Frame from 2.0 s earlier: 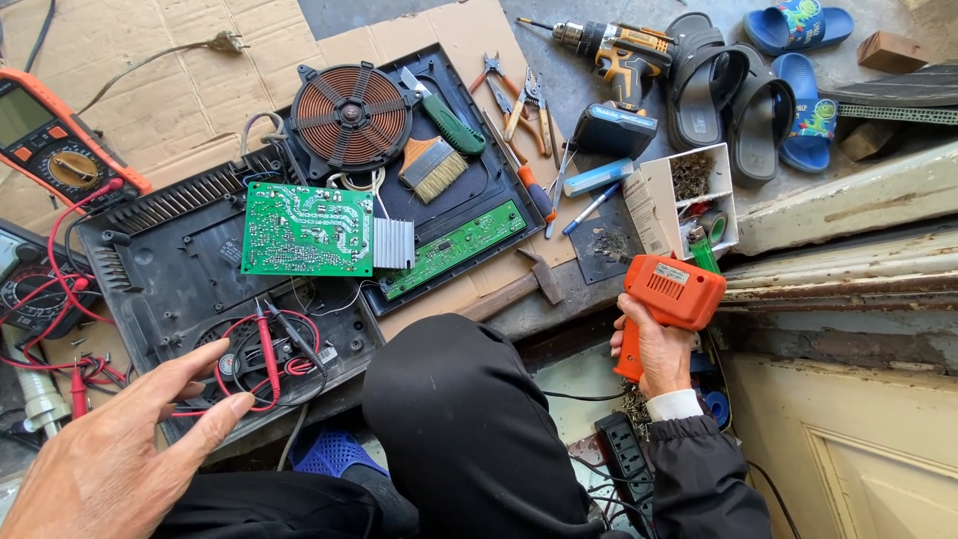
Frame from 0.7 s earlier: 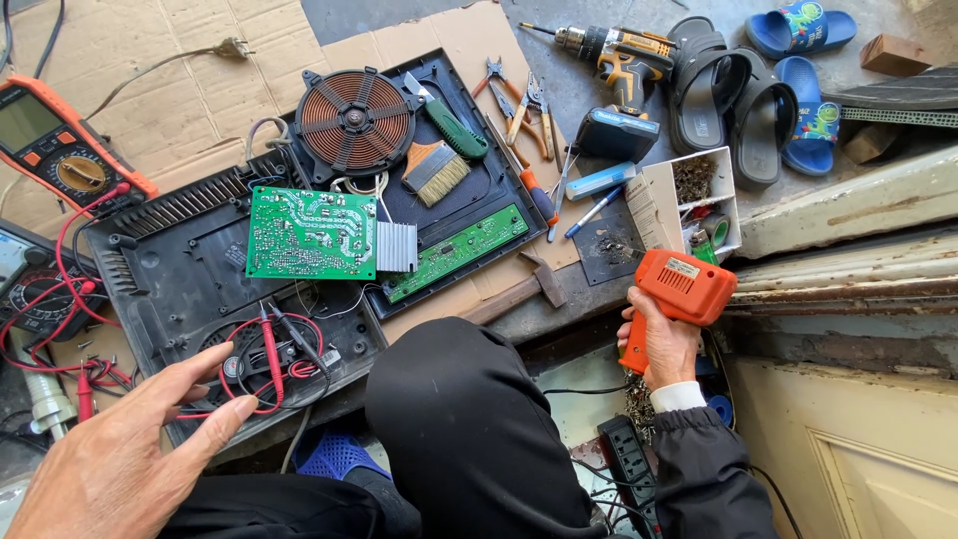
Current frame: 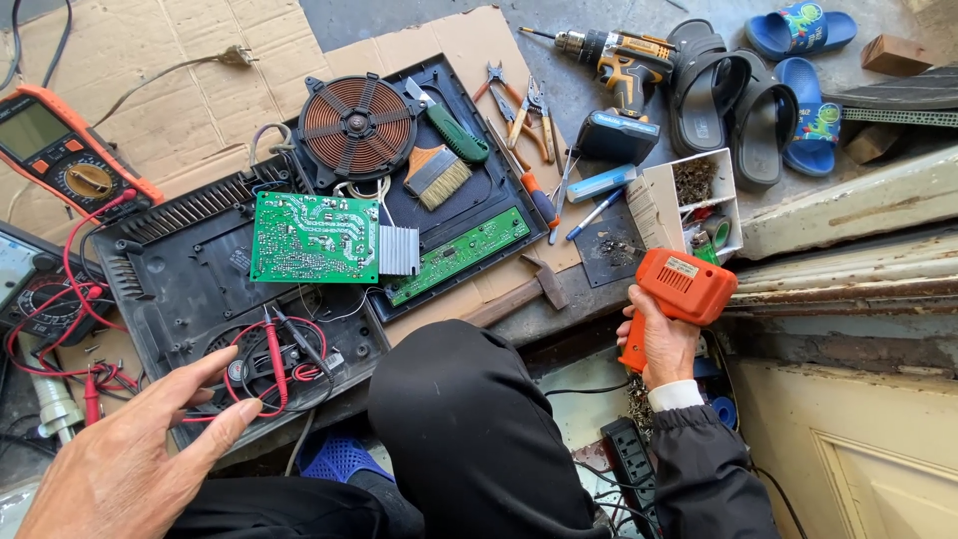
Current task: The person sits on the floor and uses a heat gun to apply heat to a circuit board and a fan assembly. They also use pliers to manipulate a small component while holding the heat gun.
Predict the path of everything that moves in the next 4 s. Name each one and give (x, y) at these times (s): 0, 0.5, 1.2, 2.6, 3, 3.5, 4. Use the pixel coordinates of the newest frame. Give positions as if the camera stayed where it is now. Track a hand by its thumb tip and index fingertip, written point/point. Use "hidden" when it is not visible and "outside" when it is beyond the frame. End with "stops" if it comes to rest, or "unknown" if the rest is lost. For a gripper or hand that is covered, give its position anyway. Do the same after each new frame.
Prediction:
orange soldering gun: (675, 293) (677, 293) (677, 295) (702, 349) (712, 418) (749, 460) (699, 383)
left hand: (245, 411)/(235, 349) (246, 414)/(237, 348) (246, 414)/(238, 350) (258, 407)/(245, 341) (371, 427)/(355, 351) (432, 370)/(411, 318) (266, 319)/(271, 266)
right hand: (636, 290)/(641, 291) (637, 289)/(644, 291) (637, 292)/(643, 292) (655, 341)/(649, 350) (667, 405)/(672, 399) (721, 448)/(698, 440) (687, 378)/(651, 379)

